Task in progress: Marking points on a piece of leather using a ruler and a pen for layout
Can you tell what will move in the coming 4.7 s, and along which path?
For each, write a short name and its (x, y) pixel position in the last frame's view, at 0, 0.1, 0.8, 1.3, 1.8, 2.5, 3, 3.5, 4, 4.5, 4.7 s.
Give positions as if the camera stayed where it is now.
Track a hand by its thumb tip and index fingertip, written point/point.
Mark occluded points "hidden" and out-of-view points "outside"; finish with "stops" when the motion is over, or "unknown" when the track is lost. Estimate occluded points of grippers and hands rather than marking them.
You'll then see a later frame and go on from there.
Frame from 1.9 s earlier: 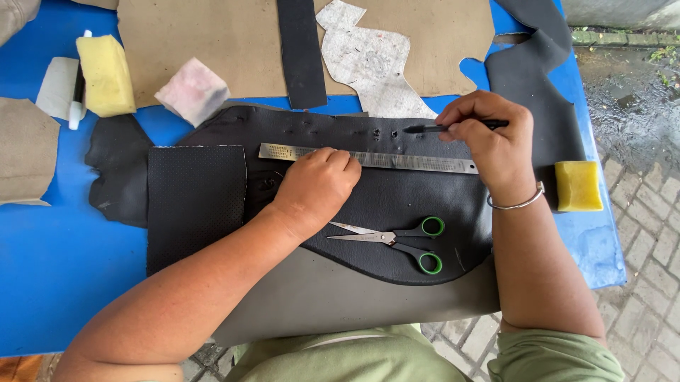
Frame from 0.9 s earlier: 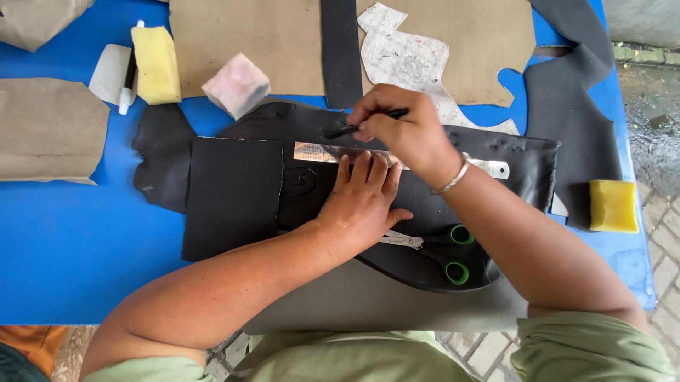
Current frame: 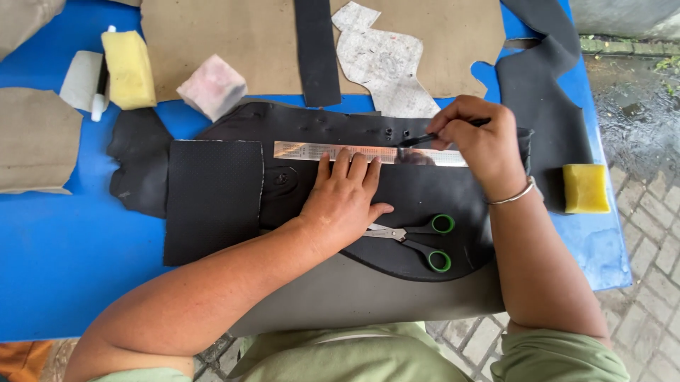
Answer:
steel ruler: (380, 155) (379, 155) (378, 154) (379, 154) (379, 158) (377, 159) (377, 158) (379, 159) (380, 167) stops
black pen: (443, 134) (463, 133) (490, 134) (496, 135) (488, 120) (352, 128) (462, 136) (510, 134) (366, 132) (363, 137) (432, 140)
left hand: (387, 210)/(377, 160) (386, 209)/(376, 161) (386, 211)/(377, 161) (386, 210)/(377, 162) (394, 216)/(374, 161) (390, 217)/(373, 162) (387, 218)/(376, 165) (387, 218)/(376, 165) (389, 229)/(374, 170) stops
right hand: (445, 132)/(431, 127) (467, 131)/(453, 128) (493, 128)/(482, 129) (501, 130)/(489, 132) (488, 124)/(472, 117) (353, 128)/(340, 127) (463, 135)/(452, 132) (515, 128)/(504, 133) (362, 133)/(352, 129) (362, 135)/(349, 132) (433, 138)/(425, 134)

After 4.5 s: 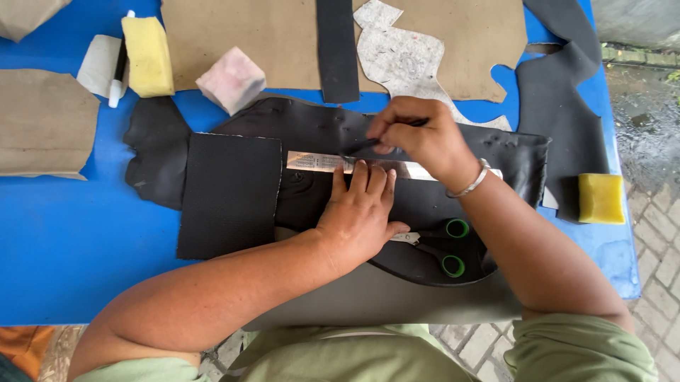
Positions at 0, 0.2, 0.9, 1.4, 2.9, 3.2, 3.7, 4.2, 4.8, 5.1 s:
steel ruler: (394, 169) (392, 168) (395, 169) (396, 177) (395, 178) (395, 187) (396, 188) (394, 188) (397, 189) (397, 183)
black pen: (385, 137) (454, 144) (550, 156) (446, 139) (554, 173) (508, 154) (375, 160) (478, 169) (537, 171) (499, 140)
left hand: (405, 230)/(389, 175) (402, 229)/(389, 173) (406, 229)/(392, 170) (407, 240)/(391, 183) (404, 242)/(392, 181) (400, 255)/(391, 195) (401, 255)/(391, 196) (398, 255)/(391, 195) (375, 200)/(391, 189) (365, 187)/(385, 182)
right hand: (384, 135)/(371, 132) (455, 141)/(447, 137) (561, 155)/(539, 152) (437, 140)/(423, 134) (564, 178)/(546, 169) (504, 152)/(490, 142) (374, 157)/(363, 156) (474, 169)/(461, 164) (542, 170)/(524, 165) (499, 138)/(480, 142)

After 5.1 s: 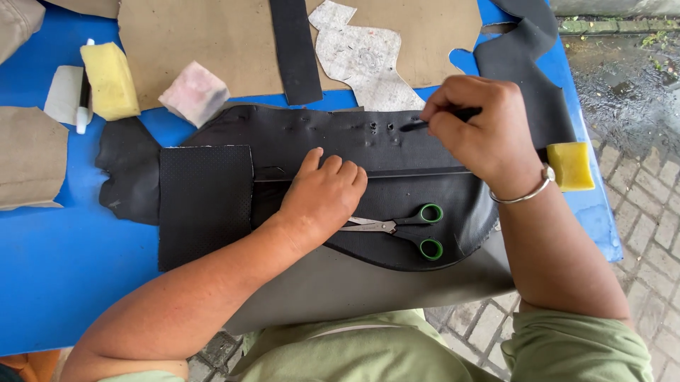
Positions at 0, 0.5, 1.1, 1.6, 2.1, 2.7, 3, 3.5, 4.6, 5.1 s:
steel ruler: (364, 174) (363, 163) (361, 162) (361, 162) (363, 158) (364, 157) (364, 158) (364, 158) (363, 152) (364, 151)
black pen: (444, 119) (333, 110) (350, 130) (475, 132) (415, 115) (311, 125) (400, 127) (498, 135) (350, 121) (468, 117)
left hand: (335, 182)/(353, 175) (382, 208)/(357, 156) (378, 217)/(357, 166) (378, 215)/(357, 164) (378, 214)/(357, 162) (378, 214)/(358, 161) (375, 215)/(358, 163) (381, 212)/(357, 158) (377, 211)/(358, 156) (380, 206)/(359, 152)
right hand: (445, 117)/(427, 123) (335, 107)/(321, 116) (348, 123)/(339, 127) (482, 126)/(467, 128) (412, 111)/(398, 107) (309, 121)/(297, 122) (400, 123)/(386, 121) (506, 138)/(490, 131) (352, 118)/(339, 118) (478, 113)/(457, 116)

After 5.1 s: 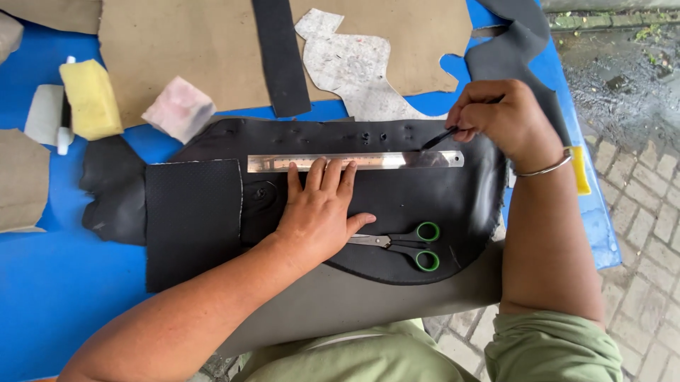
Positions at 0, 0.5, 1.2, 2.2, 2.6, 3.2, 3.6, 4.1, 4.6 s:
black pen: (461, 124) (448, 114) (308, 134) (447, 130) (291, 128) (377, 128) (486, 132) (418, 124) (284, 124)
right hand: (471, 119)/(450, 123) (451, 114)/(434, 111) (305, 132)/(295, 130) (445, 127)/(430, 120) (285, 130)/(273, 125) (380, 126)/(366, 123) (492, 133)/(478, 128) (416, 124)/(403, 117) (284, 121)/(272, 119)

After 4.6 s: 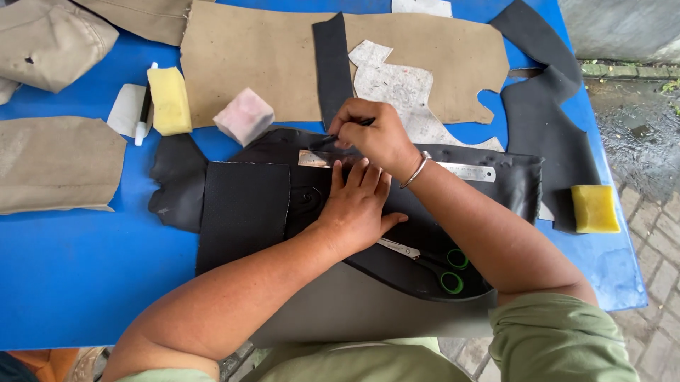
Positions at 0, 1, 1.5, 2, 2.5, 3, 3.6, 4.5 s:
black pen: (342, 135) (534, 150) (384, 134) (431, 141) (533, 157) (392, 135) (451, 143) (371, 134)
right hand: (342, 132)/(332, 129) (542, 151)/(526, 147) (383, 131)/(372, 127) (433, 136)/(421, 133) (541, 157)/(526, 151) (389, 134)/(377, 127) (455, 138)/(444, 135) (366, 133)/(354, 131)

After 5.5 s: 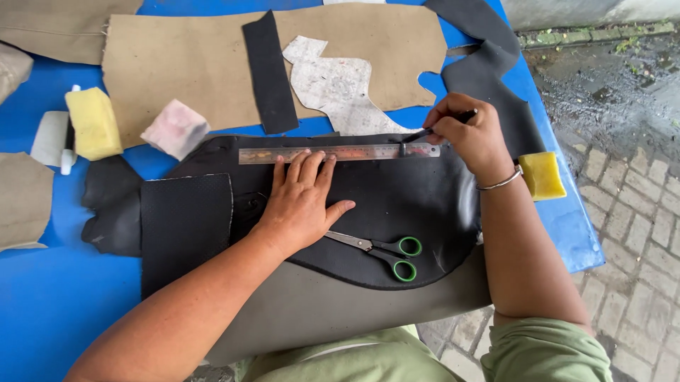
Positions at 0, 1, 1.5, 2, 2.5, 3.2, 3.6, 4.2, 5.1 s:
black pen: (440, 126) (449, 129) (363, 134) (412, 125) (390, 119) (300, 126) (411, 122) (431, 114) (373, 122)
right hand: (436, 127)/(424, 122) (441, 127)/(432, 128) (355, 137)/(345, 129) (411, 125)/(399, 124) (378, 129)/(376, 118) (292, 135)/(286, 125) (413, 128)/(400, 120) (418, 124)/(418, 114) (371, 125)/(363, 121)

